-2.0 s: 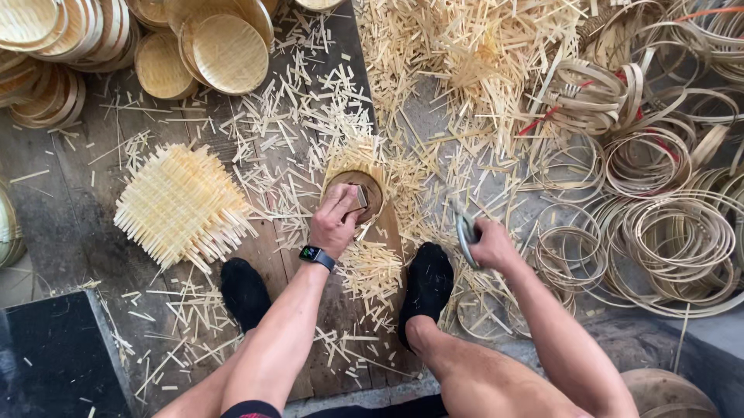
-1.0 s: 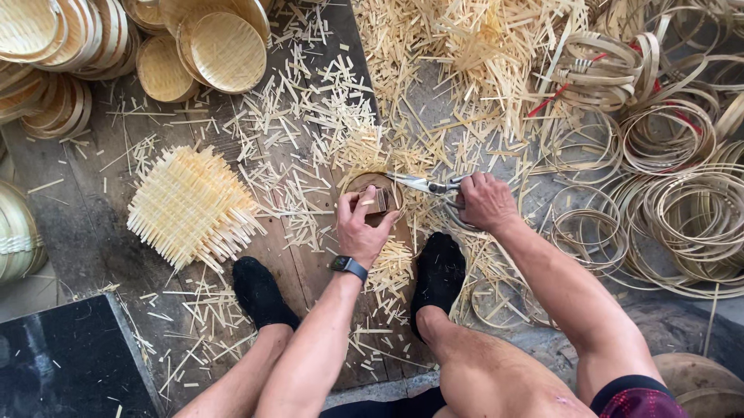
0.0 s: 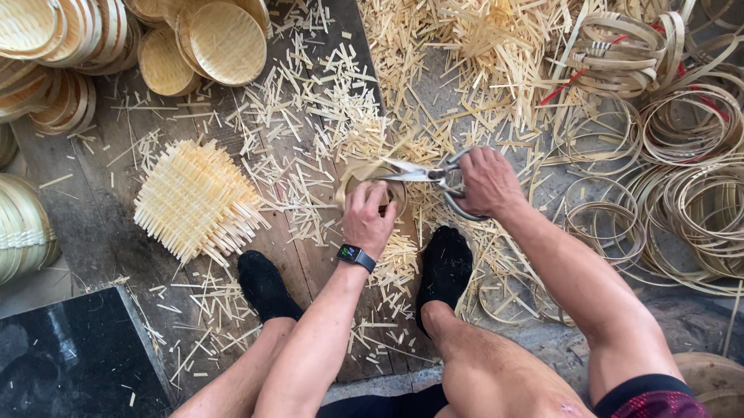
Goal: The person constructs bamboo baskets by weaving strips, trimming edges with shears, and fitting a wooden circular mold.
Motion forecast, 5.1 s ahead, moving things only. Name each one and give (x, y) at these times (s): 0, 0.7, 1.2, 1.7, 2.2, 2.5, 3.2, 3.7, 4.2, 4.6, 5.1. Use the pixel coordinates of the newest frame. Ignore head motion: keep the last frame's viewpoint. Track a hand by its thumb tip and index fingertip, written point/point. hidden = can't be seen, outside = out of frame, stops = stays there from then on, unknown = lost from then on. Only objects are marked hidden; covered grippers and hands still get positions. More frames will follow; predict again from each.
metal shears: (435, 175) (428, 181) (433, 177) (437, 176) (437, 174) (447, 191) (423, 174) (456, 152) (482, 151) stops
round wooden mold with block handle: (378, 194) (378, 196) (377, 197) (377, 194) (378, 200) (379, 200) (383, 202) (381, 202) (389, 208) stops
small round woven bamboo basket: (373, 189) (374, 193) (375, 193) (376, 192) (377, 198) (378, 198) (383, 201) (381, 201) (389, 207) stops
left hand: (393, 205)/(385, 184) (386, 209)/(372, 185) (383, 213)/(382, 186) (387, 212)/(386, 189) (384, 214)/(374, 189) (385, 213)/(375, 189) (377, 218)/(387, 192) (365, 213)/(387, 197) (382, 224)/(393, 197) (363, 196)/(356, 185) (366, 202)/(359, 193)
right hand: (453, 189)/(473, 168) (459, 191)/(470, 180) (460, 184)/(473, 173) (462, 184)/(481, 173) (450, 198)/(477, 171) (453, 207)/(481, 189) (447, 184)/(462, 162) (478, 171)/(491, 161) (407, 193)/(411, 190) stops

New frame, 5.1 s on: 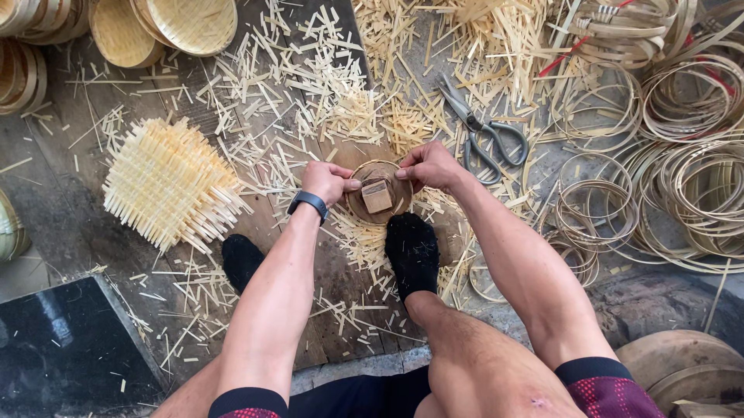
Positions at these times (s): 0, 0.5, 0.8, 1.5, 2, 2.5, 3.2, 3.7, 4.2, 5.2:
round wooden mold with block handle: (378, 193) (380, 189) (379, 191) (382, 192) (381, 195) (379, 194) (377, 200) (367, 200) (452, 172) (445, 172)
small round woven bamboo basket: (378, 192) (380, 188) (379, 191) (382, 193) (381, 194) (380, 194) (377, 192) (363, 197) (350, 200) hidden
left hand: (358, 185)/(350, 176) (360, 180)/(352, 171) (349, 189)/(351, 184) (350, 200)/(352, 190) (356, 205)/(349, 193) (359, 205)/(351, 193) (363, 176)/(364, 168) (333, 180)/(345, 175) (312, 192)/(322, 187) (168, 69)/(201, 95)
right hand: (399, 173)/(403, 174) (399, 172)/(404, 172) (409, 193)/(410, 191) (411, 198)/(409, 188) (410, 198)/(415, 182) (410, 195)/(410, 182) (404, 187)/(396, 172) (363, 215)/(378, 185) (476, 174)/(455, 173) (463, 177)/(451, 176)

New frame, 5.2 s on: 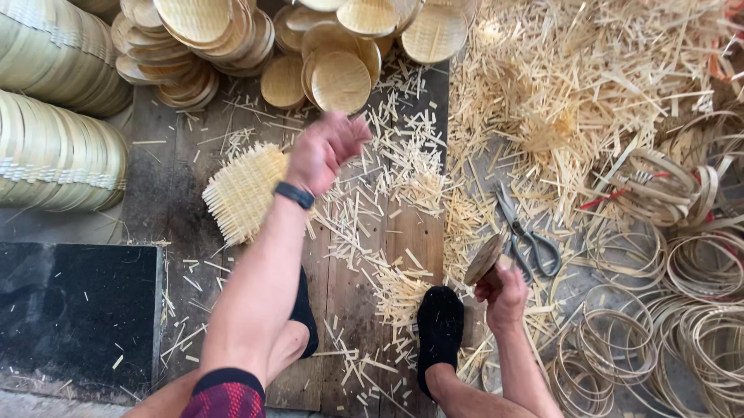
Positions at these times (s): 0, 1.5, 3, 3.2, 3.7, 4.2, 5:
round wooden mold with block handle: (485, 260) (405, 237) hidden hidden hidden hidden hidden
woven bamboo mat: hidden (294, 160) (403, 235) (405, 235) (417, 242) stops
left hand: (333, 117)/(344, 139) (315, 203)/(310, 201) (376, 241)/(367, 227) (379, 241)/(374, 230) (365, 212)/(346, 195) (467, 242)/(473, 244) (422, 218)/(440, 242)
right hand: (501, 268)/(489, 265) (451, 240)/(449, 237) (431, 244)/(436, 237) (435, 243)/(440, 236) (604, 288)/(608, 285) (503, 290)/(507, 284) (419, 262)/(427, 248)

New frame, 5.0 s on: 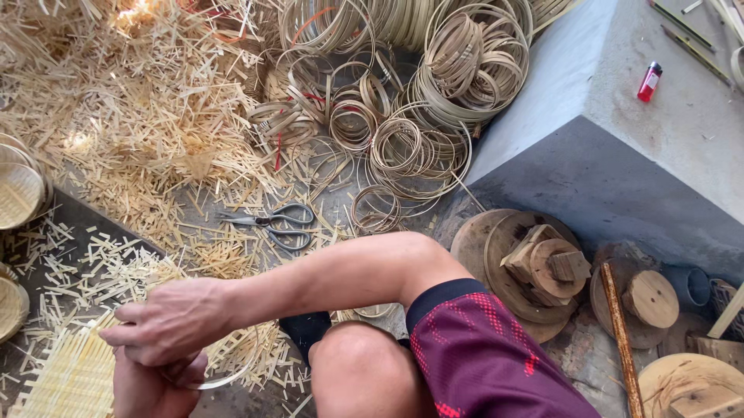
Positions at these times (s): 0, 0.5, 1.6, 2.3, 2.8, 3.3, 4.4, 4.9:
thin bamboo ring: (209, 352) (177, 354) (186, 349) (174, 339) (198, 338) (199, 330) stops
left hand: (123, 323)/(166, 316) (56, 357)/(96, 346) (144, 337)/(150, 349) (124, 347)/(142, 355) (169, 363)/(162, 360) (171, 354)/(169, 355) (176, 311)/(174, 305) (183, 305)/(187, 311)
right hand: (154, 349)/(147, 334) (93, 360)/(78, 349) (161, 306)/(194, 313) (171, 291)/(192, 304) (212, 307)/(212, 303) (213, 302)/(215, 296) (218, 346)/(236, 360) (205, 312)/(220, 308)

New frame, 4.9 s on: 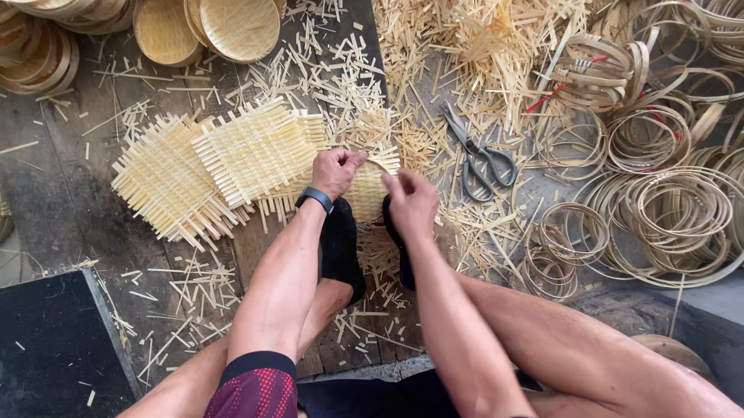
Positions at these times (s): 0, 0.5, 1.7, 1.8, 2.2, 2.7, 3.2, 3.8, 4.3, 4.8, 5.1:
metal shears: (473, 149) (473, 149) (463, 180) (461, 178) (444, 176) (458, 172) (446, 171) (442, 169) stops
woven bamboo mat: (366, 186) (377, 192) (402, 169) (400, 168) (403, 170) (402, 171) (407, 174) (408, 171) (408, 173) (409, 172) (403, 175)
thin bamboo ring: (365, 189) (371, 190) (388, 180) (385, 178) (387, 179) (387, 181) (389, 183) (389, 180) (388, 181) (389, 181) (382, 184)
left hand: (365, 154)/(361, 159) (374, 165)/(369, 157) (387, 191)/(397, 165) (394, 192)/(384, 163) (398, 194)/(380, 165) (393, 198)/(387, 166) (405, 192)/(381, 170) (388, 198)/(394, 171) (395, 199)/(382, 168) (377, 198)/(396, 174) (393, 197)/(377, 169)
right hand: (383, 181)/(390, 185) (413, 148)/(425, 168) (460, 200)/(481, 190) (455, 200)/(477, 181) (469, 186)/(474, 178) (474, 183)/(488, 176) (456, 183)/(475, 172) (467, 176)/(474, 169) (463, 178)/(477, 170) (450, 182)/(468, 166) (457, 179)/(472, 170)

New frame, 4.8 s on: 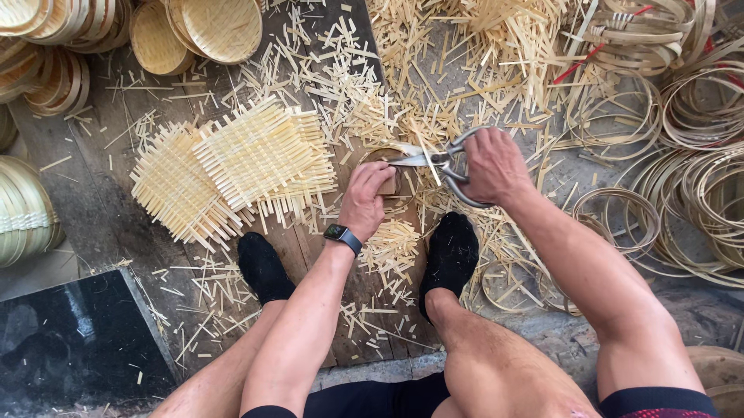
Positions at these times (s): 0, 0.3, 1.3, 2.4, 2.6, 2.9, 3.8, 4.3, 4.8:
metal shears: (439, 160) (446, 161) (489, 130) (495, 131) stops
round wooden mold with block handle: (384, 178) (377, 180) (384, 180) (401, 194) (407, 196) (409, 199) (384, 197) (379, 194) hidden
woven bamboo mat: (384, 175) (377, 179) (384, 179) (399, 195) (401, 192) (394, 190) hidden hidden hidden
woven bamboo mat: (253, 152) (253, 152) (253, 152) (253, 152) (253, 152) (253, 152) (253, 152) (263, 152) (362, 189)
thin bamboo ring: (384, 176) (377, 180) (384, 179) (399, 195) (401, 192) (394, 190) hidden hidden hidden
left hand: (372, 195)/(390, 169) (390, 192)/(370, 165) (369, 173)/(364, 154) (382, 202)/(389, 203) (385, 200)/(383, 198) (383, 187)/(385, 171) (361, 185)/(367, 185) (235, 174)/(225, 180) (317, 196)/(307, 179)
right hand: (458, 172)/(481, 152) (470, 167)/(489, 155) (490, 168)/(520, 143) (426, 203)/(430, 207) (426, 191)/(427, 193) (401, 199)/(411, 195) (412, 187)/(398, 185) (397, 197)/(394, 191) (419, 174)/(411, 172)

